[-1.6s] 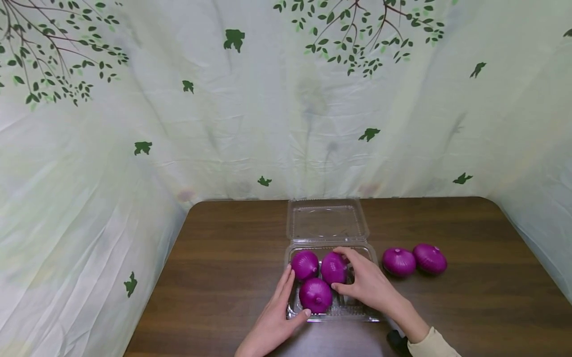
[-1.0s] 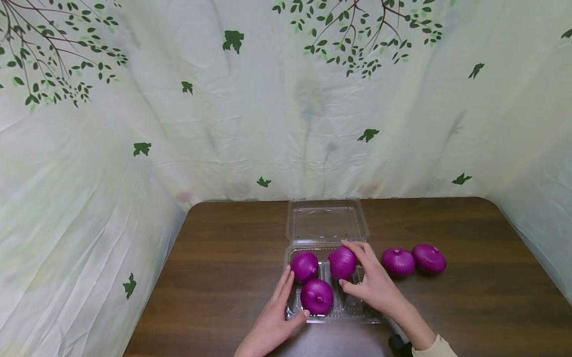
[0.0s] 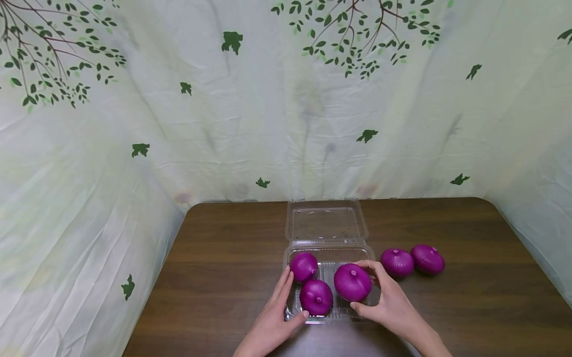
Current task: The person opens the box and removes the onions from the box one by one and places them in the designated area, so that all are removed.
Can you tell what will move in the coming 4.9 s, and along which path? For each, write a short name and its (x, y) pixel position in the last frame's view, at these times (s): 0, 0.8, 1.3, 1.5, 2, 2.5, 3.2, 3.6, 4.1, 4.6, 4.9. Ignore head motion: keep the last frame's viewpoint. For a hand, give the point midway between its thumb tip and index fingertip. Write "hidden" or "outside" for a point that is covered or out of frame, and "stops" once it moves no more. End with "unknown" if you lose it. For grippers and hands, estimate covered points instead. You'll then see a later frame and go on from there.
purple onion: (352, 283) (355, 292) (362, 290) (371, 287) (399, 283) (433, 279) (468, 262) (466, 261) (459, 263) stops
right hand: (345, 285) (349, 295) (355, 293) (363, 289) (389, 282) (420, 281) (456, 264) (454, 262) (450, 262) (448, 260) (432, 261)

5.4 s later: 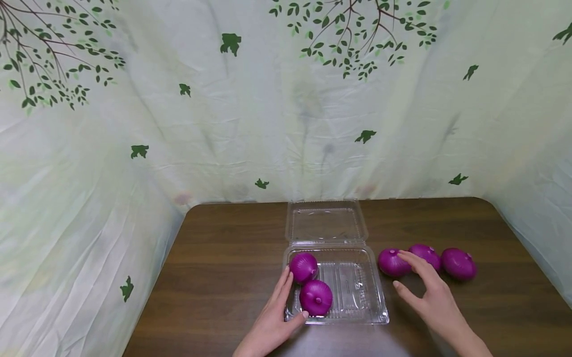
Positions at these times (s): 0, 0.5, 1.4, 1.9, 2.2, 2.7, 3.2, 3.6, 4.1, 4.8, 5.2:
purple onion: (316, 297) (316, 297) (316, 297) (316, 297) (319, 292) (330, 289) (350, 283) (369, 288) (394, 293) (407, 299) (406, 297)
right hand: (388, 269) (349, 279) (305, 293) (303, 290) (306, 288) (317, 286) (338, 278) (360, 280) (390, 279) (397, 287) (397, 282)

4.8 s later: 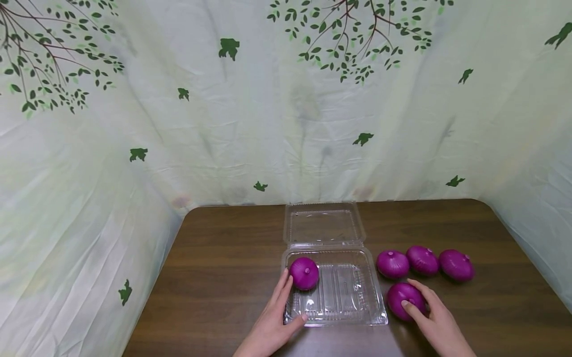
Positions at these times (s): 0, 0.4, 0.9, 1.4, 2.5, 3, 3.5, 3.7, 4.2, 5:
purple onion: (304, 274) (304, 274) (304, 274) (304, 274) (304, 274) (303, 273) (304, 278) (308, 280) (319, 282) (343, 286)
right hand: (395, 289) (395, 284) (401, 285) (384, 280) (309, 280) (295, 273) (295, 279) (299, 281) (307, 282) (331, 288)

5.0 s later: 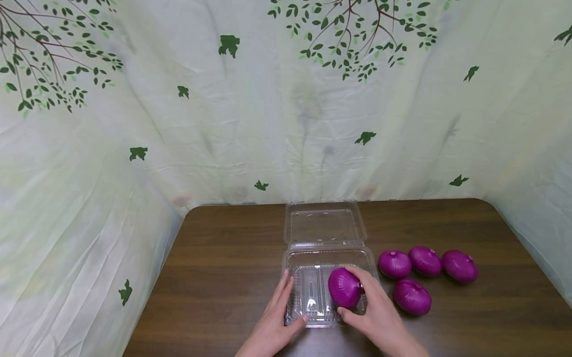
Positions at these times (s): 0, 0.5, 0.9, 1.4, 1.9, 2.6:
purple onion: (344, 288) (364, 288) (389, 287) (415, 292) (441, 293) (450, 300)
right hand: (333, 288) (353, 288) (377, 290) (403, 292) (427, 295) (438, 300)

